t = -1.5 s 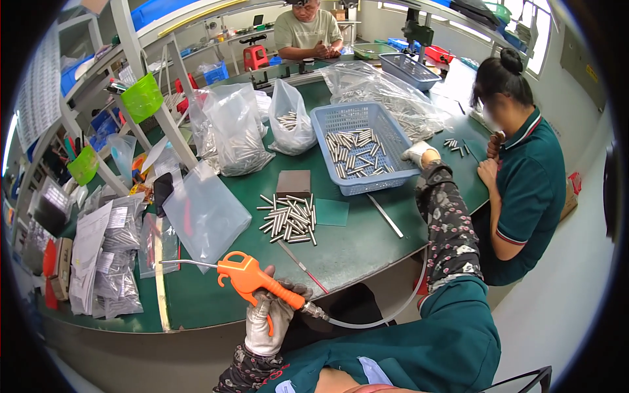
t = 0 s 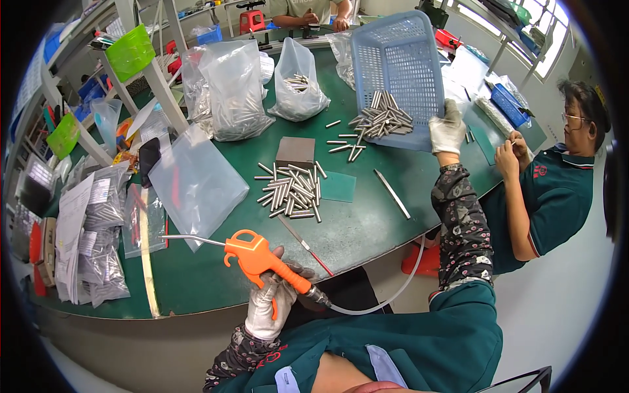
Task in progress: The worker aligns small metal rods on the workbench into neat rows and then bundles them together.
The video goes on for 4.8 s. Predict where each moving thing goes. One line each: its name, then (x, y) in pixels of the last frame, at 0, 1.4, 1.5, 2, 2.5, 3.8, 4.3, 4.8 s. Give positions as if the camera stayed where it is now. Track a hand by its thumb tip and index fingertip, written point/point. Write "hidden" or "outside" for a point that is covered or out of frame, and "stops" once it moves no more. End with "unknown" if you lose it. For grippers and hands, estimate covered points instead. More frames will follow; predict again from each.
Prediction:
orange air blow gun: (258, 257) (265, 276) (274, 278) (303, 283) (335, 280) (407, 254) (403, 241) (378, 270)
blue plastic basket: (397, 81) (504, 159) (508, 218) (433, 351) (406, 339) hidden hidden (388, 344)
pile of small metal rods: (378, 120) (371, 138) stops
left hand: (271, 284)/(280, 251) (275, 304)/(287, 265) (285, 305)/(297, 265) (327, 318)/(333, 272) (368, 309)/(359, 266) (277, 279)/(269, 258) (292, 276)/(278, 244) (277, 274)/(269, 244)
right hand: (435, 116)/(441, 101) (535, 212)/(546, 200) (528, 281)/(541, 261) (450, 361)/(452, 348) (426, 341)/(430, 340) (396, 284)/(396, 283) (410, 271)/(404, 273) (392, 291)/(389, 285)

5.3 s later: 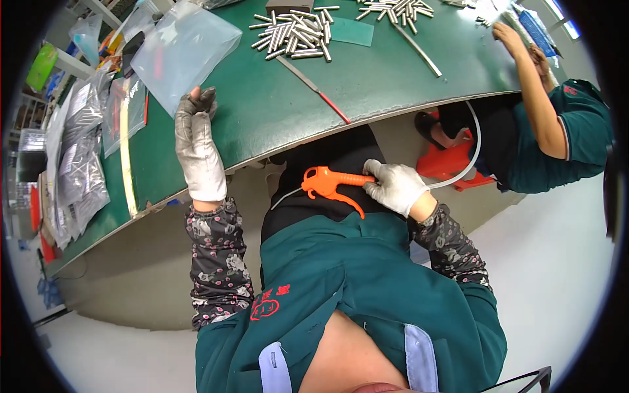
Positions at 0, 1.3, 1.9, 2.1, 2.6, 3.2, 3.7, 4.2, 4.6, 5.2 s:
orange air blow gun: (327, 183) (379, 179) (344, 187) (341, 187) (339, 182) stops
red-handled metal file: (314, 88) (314, 88) (314, 88) (314, 88) (322, 111) (233, 64) (218, 80) (169, 65) (151, 104) (153, 118)
green and black square sheet: (352, 31) (352, 31) (352, 31) (352, 31) (352, 31) (352, 32) outside (250, 8) stops
bunch of small metal rods: (295, 34) (295, 34) (295, 34) (295, 34) (295, 34) (295, 34) (295, 34) (295, 34) (293, 36) (304, 51)
left hand: (196, 112)/(194, 89) (205, 123)/(202, 100) (250, 118)/(244, 88) (297, 115)/(307, 92) (305, 104)/(308, 100) (234, 67)/(230, 60) (218, 80)/(217, 75) (173, 58)/(174, 59) (153, 99)/(145, 90) (318, 109)/(306, 51)
right hand: (370, 186)/(371, 175) (400, 197)/(411, 182) (383, 188)/(386, 179) (380, 183)/(382, 172) (390, 92)/(392, 82) (370, 45)/(368, 42) outside (307, 15)/(301, 13) (329, 58)/(318, 31) (319, 97)/(309, 67)

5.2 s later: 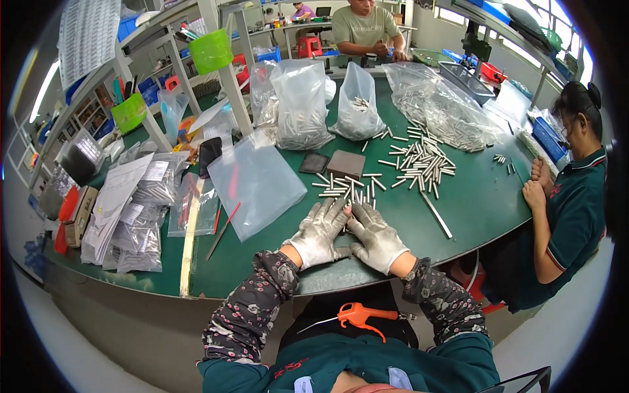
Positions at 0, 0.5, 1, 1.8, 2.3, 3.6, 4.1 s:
bunch of small metal rods: (348, 204) (344, 236) (354, 237) (354, 244) (353, 246) (369, 251) (351, 246)
left hand: (352, 253)/(350, 205) (333, 277)/(340, 231) (353, 268)/(351, 232) (352, 270)/(350, 230) (347, 267)/(346, 230) (356, 249)/(358, 238) (337, 266)/(337, 229)
right hand: (354, 246)/(351, 221) (365, 262)/(361, 239) (369, 250)/(365, 234) (375, 245)/(366, 240) (359, 262)/(358, 237) (379, 263)/(370, 238) (364, 267)/(358, 232)

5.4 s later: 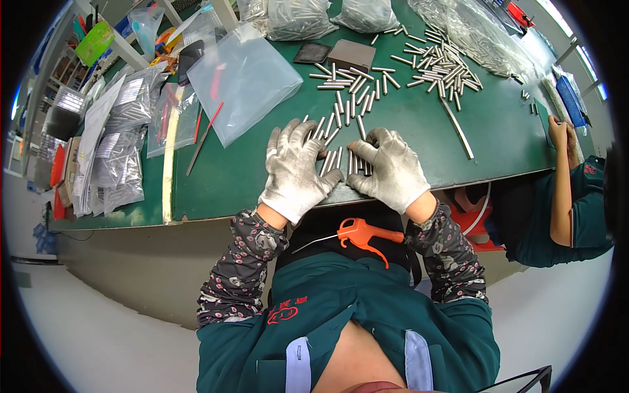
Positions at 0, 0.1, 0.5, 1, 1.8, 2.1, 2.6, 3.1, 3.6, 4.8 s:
bunch of small metal rods: (349, 161) (350, 162) (353, 170) (351, 171) (343, 172) (348, 170) (353, 170) (353, 173) (346, 181) (346, 179)
left hand: (335, 175)/(323, 152) (335, 174)/(323, 155) (327, 177)/(333, 157) (324, 164)/(325, 150) (320, 188)/(311, 175) (309, 178)/(307, 168) (298, 171)/(309, 167) (347, 200)/(343, 151) (336, 201)/(332, 157) (323, 197)/(313, 169)
right hand: (356, 176)/(357, 148) (360, 175)/(359, 149) (369, 184)/(356, 155) (358, 192)/(353, 157) (353, 199)/(349, 152) (373, 191)/(370, 148) (387, 194)/(384, 155) (358, 197)/(356, 151) (349, 199)/(355, 162) (375, 201)/(366, 149)

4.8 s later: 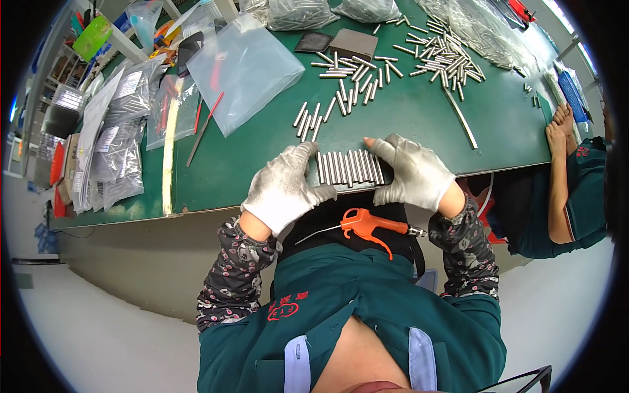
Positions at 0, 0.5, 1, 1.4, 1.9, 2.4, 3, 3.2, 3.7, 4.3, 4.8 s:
handful of small metal rods: (309, 121) (309, 121) (305, 123) (302, 130) (293, 139) (299, 163) (304, 162) (306, 162) (298, 161) hidden hidden
few small metal rods: hidden (336, 106) (328, 120) (321, 124) (402, 145) (400, 142) (402, 148) (401, 147) (401, 148) hidden hidden
left hand: (325, 186)/(315, 158) (314, 156)/(295, 119) (305, 138)/(293, 117) (300, 148)/(295, 121) (292, 150)/(288, 131) (304, 181)/(295, 143) (308, 174)/(315, 150) (314, 164)/(319, 150) (289, 142)/(274, 147) (313, 197)/(314, 153) (318, 192)/(315, 157)
right hand: (379, 191)/(369, 138) (372, 160)/(367, 129) (334, 116)/(332, 114) (332, 124)/(329, 119) (414, 151)/(410, 144) (404, 149)/(403, 134) (398, 156)/(396, 135) (398, 157)/(396, 136) (402, 150)/(395, 136) (383, 185)/(378, 146) (379, 145)/(377, 128)

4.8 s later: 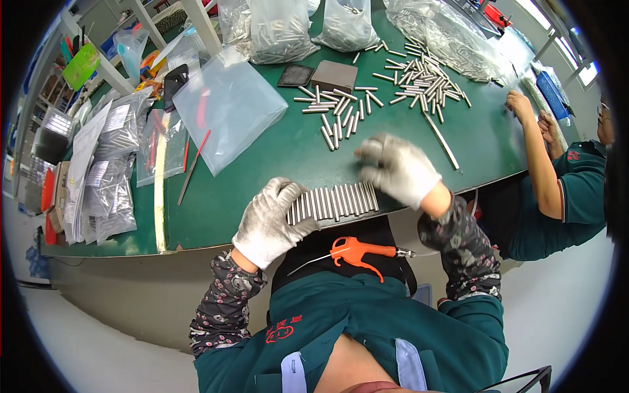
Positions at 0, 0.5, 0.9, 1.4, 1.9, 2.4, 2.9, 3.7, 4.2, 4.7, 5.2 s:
orange air blow gun: (354, 251) (354, 251) (354, 251) (354, 251) (354, 251) (352, 248) (358, 254) (433, 257) (433, 256) (427, 262) (417, 262)
bunch of small metal rods: (332, 202) (332, 202) (333, 200) (345, 199) (350, 199) (339, 198) stops
left hand: (308, 224)/(302, 190) (305, 216)/(300, 189) (305, 213)/(300, 187) (334, 225)/(333, 181) (334, 224)/(341, 174) (299, 217)/(278, 176) (338, 278)/(341, 258) (344, 231)/(378, 170) unknown
right hand: (364, 174)/(361, 158) (354, 124)/(360, 119) (389, 173)/(385, 162) (375, 218)/(367, 173) (383, 215)/(388, 189) (380, 253)/(378, 246) (388, 256)/(388, 248) (422, 284)/(417, 259) (425, 280)/(422, 267) (418, 283)/(415, 269) (408, 283)/(405, 269)

